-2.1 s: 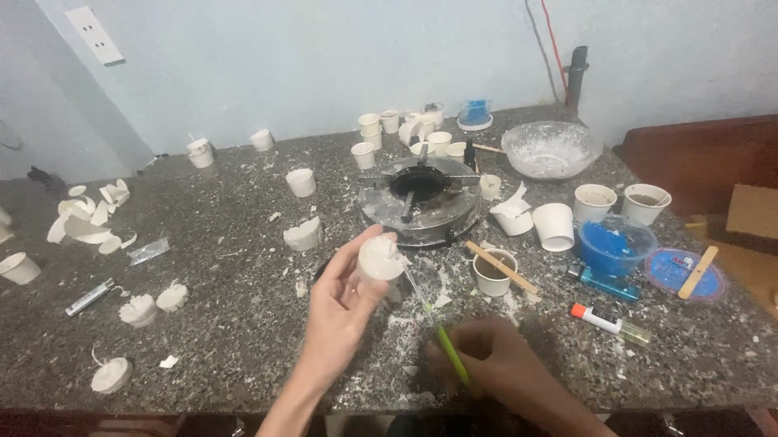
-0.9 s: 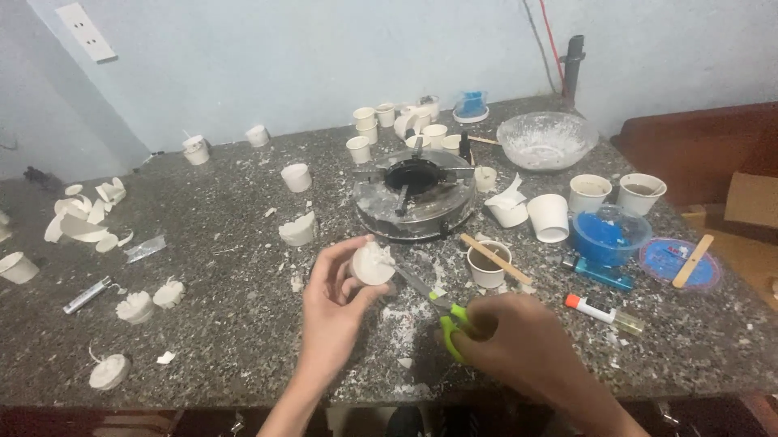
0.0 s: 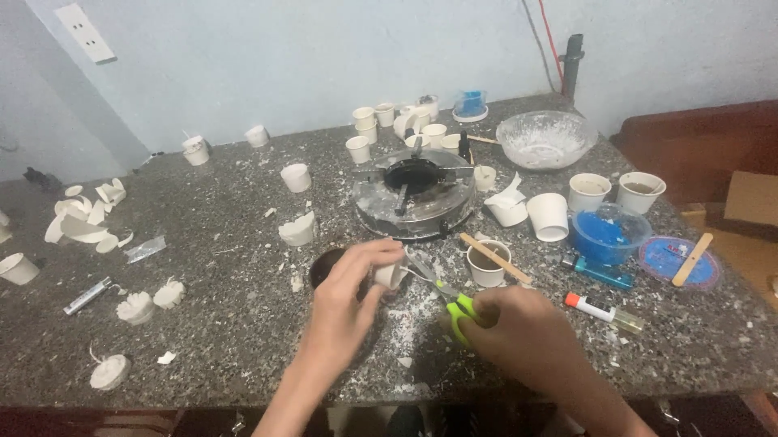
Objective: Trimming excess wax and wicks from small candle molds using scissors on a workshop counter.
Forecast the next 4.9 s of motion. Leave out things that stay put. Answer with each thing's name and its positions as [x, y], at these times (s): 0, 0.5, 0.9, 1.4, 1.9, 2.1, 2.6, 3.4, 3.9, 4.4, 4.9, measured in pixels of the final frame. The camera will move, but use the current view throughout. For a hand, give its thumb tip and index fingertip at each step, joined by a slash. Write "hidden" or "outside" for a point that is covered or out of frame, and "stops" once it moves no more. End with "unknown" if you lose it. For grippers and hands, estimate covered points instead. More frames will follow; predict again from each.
small white wax candle: [390, 272] [384, 268] [376, 266] [375, 261] [367, 261] [361, 257] [371, 262] [361, 271] [374, 280] [363, 272] [366, 270]
green-handled scissors: [446, 295] [442, 298] [439, 306] [438, 298] [448, 273] [438, 293] [432, 292] [440, 300] [427, 308] [432, 307] [435, 306]
left hand: [391, 287]/[400, 256] [395, 287]/[379, 245] [395, 288]/[369, 245] [382, 279]/[375, 244] [364, 273]/[381, 239] [351, 262]/[373, 236] [354, 260]/[387, 238] [336, 262]/[378, 246] [350, 265]/[392, 255] [339, 265]/[367, 250] [347, 263]/[375, 252]
right hand: [446, 319]/[503, 339] [446, 326]/[487, 346] [432, 324]/[473, 356] [435, 320]/[431, 325] [450, 311]/[466, 320] [442, 320]/[462, 327] [445, 316]/[463, 335] [450, 329]/[485, 342] [447, 337]/[476, 342] [449, 336]/[460, 328] [451, 326]/[482, 336]

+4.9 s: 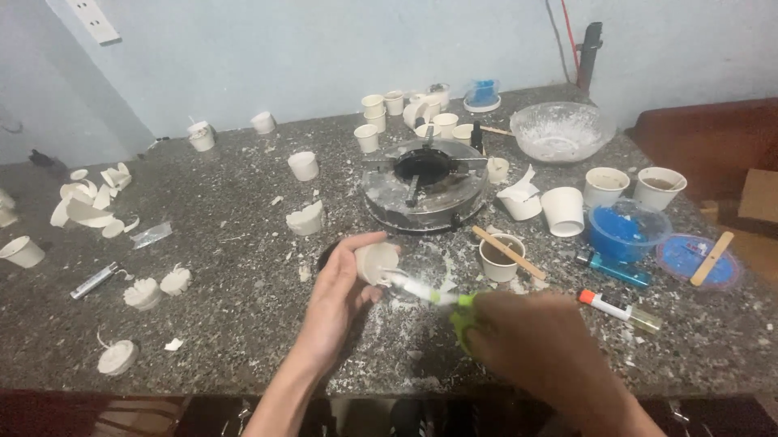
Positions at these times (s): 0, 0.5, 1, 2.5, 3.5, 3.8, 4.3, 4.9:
green-handled scissors: [446, 300] [451, 311] [449, 317] [451, 286] [455, 280] [451, 290] [460, 276] [446, 303]
left hand: [358, 254]/[387, 244] [357, 256]/[385, 245] [351, 255]/[371, 231] [385, 272]/[390, 241] [387, 274]/[392, 246] [385, 275]/[385, 242] [390, 278]/[395, 247] [393, 286]/[387, 240]
right hand: [462, 321]/[493, 332] [468, 326]/[510, 347] [473, 342]/[502, 354] [468, 309]/[497, 329] [479, 302]/[503, 330] [455, 319]/[494, 338] [477, 304]/[502, 328] [455, 335]/[489, 346]

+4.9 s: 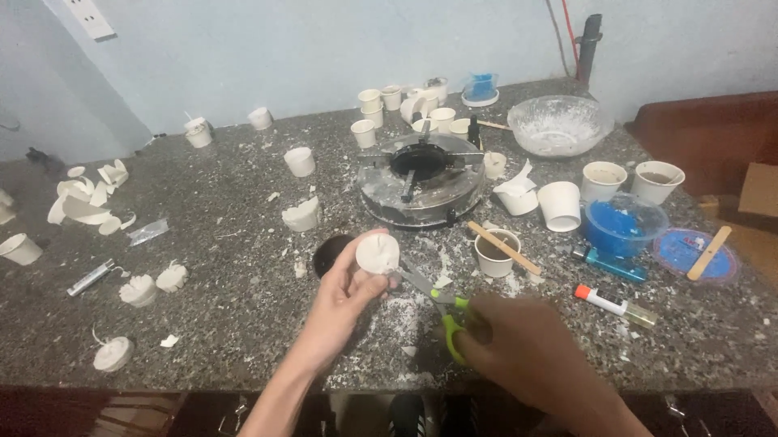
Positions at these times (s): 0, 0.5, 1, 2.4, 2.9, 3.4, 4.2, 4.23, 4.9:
green-handled scissors: [441, 299] [447, 282] [444, 293] [443, 285] [436, 298] [438, 296] [438, 285] [443, 282] [429, 296]
left hand: [387, 282]/[381, 235] [376, 267]/[391, 247] [393, 283]/[385, 234] [366, 263]/[382, 239] [372, 271]/[370, 220] [376, 278]/[376, 223] [371, 265]/[379, 230] [367, 261]/[381, 232] [369, 266]/[365, 221]
right hand: [450, 331]/[484, 342] [453, 314]/[488, 335] [450, 321]/[494, 339] [462, 307]/[490, 329] [435, 329]/[482, 347] [437, 333]/[488, 337] [445, 306]/[477, 333] [446, 303]/[476, 330] [424, 321]/[475, 342]

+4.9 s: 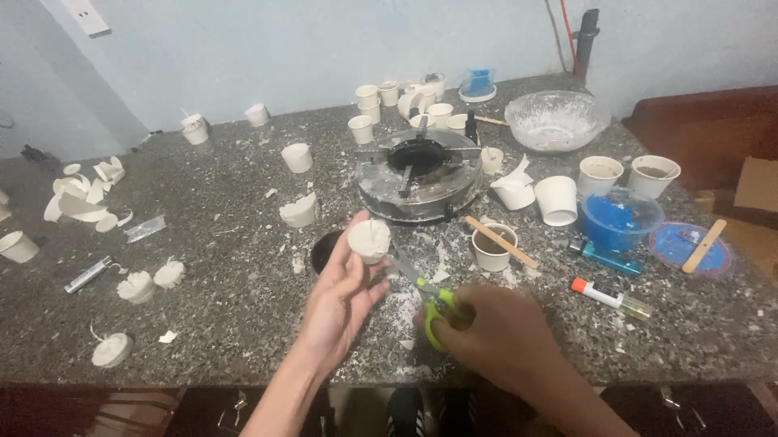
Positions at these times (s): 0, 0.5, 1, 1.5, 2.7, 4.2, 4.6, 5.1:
small white wax candle: [368, 240] [371, 242] [364, 242] [366, 244] [369, 251] [368, 248] [261, 203] [402, 246]
green-handled scissors: [427, 290] [432, 290] [427, 290] [437, 285] [459, 257] [442, 292] [520, 236] [442, 227]
left hand: [366, 260]/[362, 216] [366, 259]/[370, 222] [356, 255]/[361, 218] [362, 258]/[366, 221] [382, 275]/[368, 228] [385, 265]/[367, 224] [252, 214]/[248, 184] [410, 266]/[384, 206]
right hand: [422, 315]/[472, 336] [440, 319]/[476, 336] [423, 315]/[478, 335] [441, 306]/[475, 334] [452, 285]/[477, 315] [452, 320]/[489, 332] [522, 250]/[538, 282] [429, 245]/[420, 264]

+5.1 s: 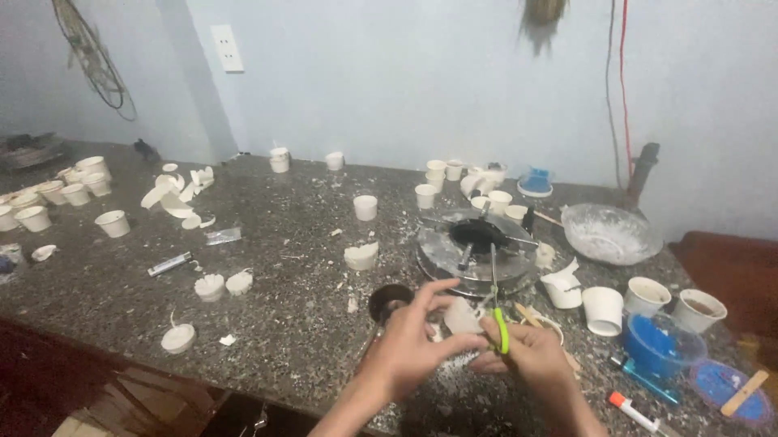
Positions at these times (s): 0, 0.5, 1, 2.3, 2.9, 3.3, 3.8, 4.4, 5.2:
small white wax candle: [462, 318] [468, 316] [499, 310] [669, 308] [620, 321] [514, 346] [497, 350] [456, 320] [444, 325]
green-handled scissors: [496, 310] [501, 314] [538, 303] [740, 312] [682, 319] [556, 328] [536, 328] [517, 382] [517, 396]
clear wax-dusted bowl: [610, 234] [610, 234] [610, 234] [535, 209] [481, 375] [493, 383] stops
left hand: [477, 340]/[457, 281] [485, 339]/[464, 285] [475, 340]/[469, 287] [492, 215]/[514, 212] [408, 397]/[445, 402] [471, 385]/[485, 330] [509, 396]/[508, 326] [472, 353]/[460, 296] [456, 358]/[448, 303]
right hand: [483, 323]/[467, 338] [488, 321]/[473, 334] [521, 314]/[505, 327] [704, 315]/[685, 322] [647, 330]/[637, 346] [538, 345]/[534, 379] [518, 347]/[514, 382] [523, 425]/outside [528, 424]/outside

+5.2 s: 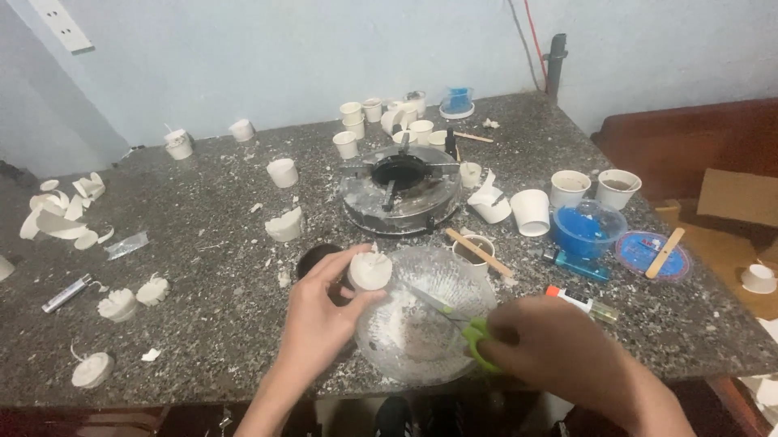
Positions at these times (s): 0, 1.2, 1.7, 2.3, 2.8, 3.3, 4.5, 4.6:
small white wax candle: [370, 271] [372, 279] [368, 276] [381, 293] [374, 288] [377, 285] [382, 290] [383, 290]
green-handled scissors: [459, 318] [452, 321] [449, 322] [456, 334] [459, 329] [468, 337] [462, 336] [457, 333]
left hand: [387, 300]/[371, 247] [388, 305]/[373, 256] [385, 302]/[365, 250] [395, 317]/[379, 268] [392, 315]/[374, 263] [394, 310]/[374, 258] [390, 307]/[379, 263] [392, 307]/[380, 262]
right hand: [475, 342]/[523, 358] [460, 344]/[511, 359] [459, 357]/[510, 364] [467, 352]/[518, 364] [484, 348]/[520, 357] [488, 369]/[537, 370] [476, 353]/[529, 368] [477, 364]/[529, 367]

